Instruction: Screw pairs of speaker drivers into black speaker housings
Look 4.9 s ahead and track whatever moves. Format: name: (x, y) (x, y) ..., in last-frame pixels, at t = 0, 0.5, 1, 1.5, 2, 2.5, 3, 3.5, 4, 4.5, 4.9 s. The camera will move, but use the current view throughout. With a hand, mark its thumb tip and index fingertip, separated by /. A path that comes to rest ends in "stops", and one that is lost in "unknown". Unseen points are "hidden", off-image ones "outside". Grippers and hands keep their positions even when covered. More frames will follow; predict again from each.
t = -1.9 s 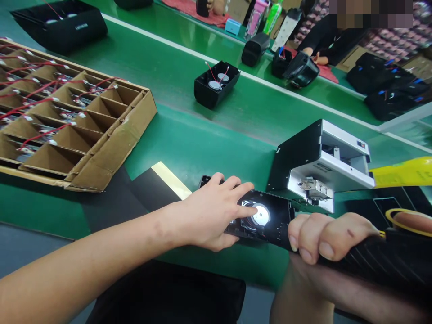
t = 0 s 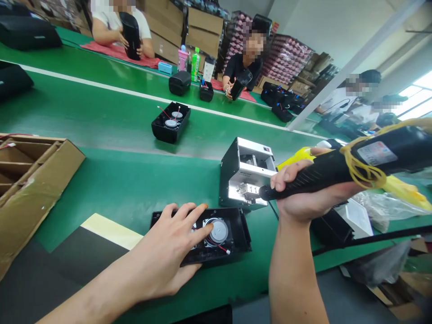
black electric screwdriver: (344, 165) (364, 193) (315, 246) (268, 228) (253, 236) (245, 259) (339, 229) (362, 171) (385, 223) (246, 266) (196, 250)
black speaker housing with two drivers: (203, 236) (202, 236) (200, 237) (197, 236) (196, 237) (197, 236) (200, 237) (200, 235) (199, 237) (196, 239) (186, 238)
left hand: (199, 258)/(214, 229) (175, 262)/(198, 233) (176, 261)/(195, 238) (178, 264)/(195, 237) (179, 266)/(195, 238) (181, 268)/(195, 238) (177, 259)/(196, 238) (174, 254)/(196, 236) (161, 259)/(186, 231) (169, 270)/(184, 234) (171, 267)/(185, 235)
right hand: (386, 176)/(311, 157) outside/(332, 161) (389, 268)/(336, 212) (306, 243)/(249, 201) (277, 255)/(238, 213) (233, 248)/(216, 244) outside/(364, 194) (391, 191)/(314, 160) outside/(373, 177) (274, 270)/(256, 219) (221, 270)/(196, 212)

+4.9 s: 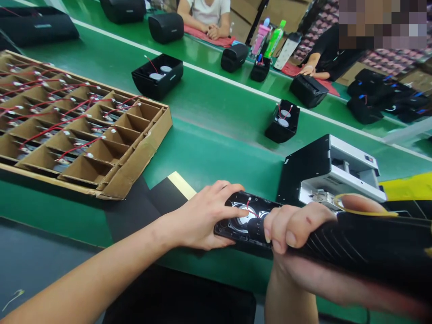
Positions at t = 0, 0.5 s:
black electric screwdriver: (354, 243) (331, 221)
right hand: outside/(354, 203) outside/(339, 182)

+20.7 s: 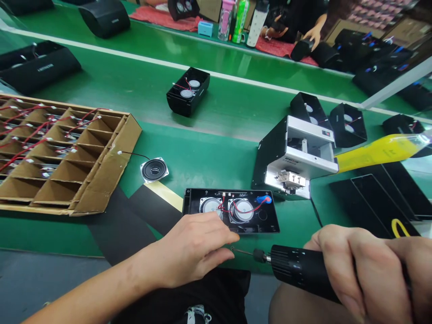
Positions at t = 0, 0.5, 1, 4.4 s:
black electric screwdriver: hidden (340, 277) (342, 280) (270, 251)
left hand: (233, 255)/(239, 244) (231, 253)/(227, 253) (231, 254)/(229, 253) (218, 234)/(234, 209)

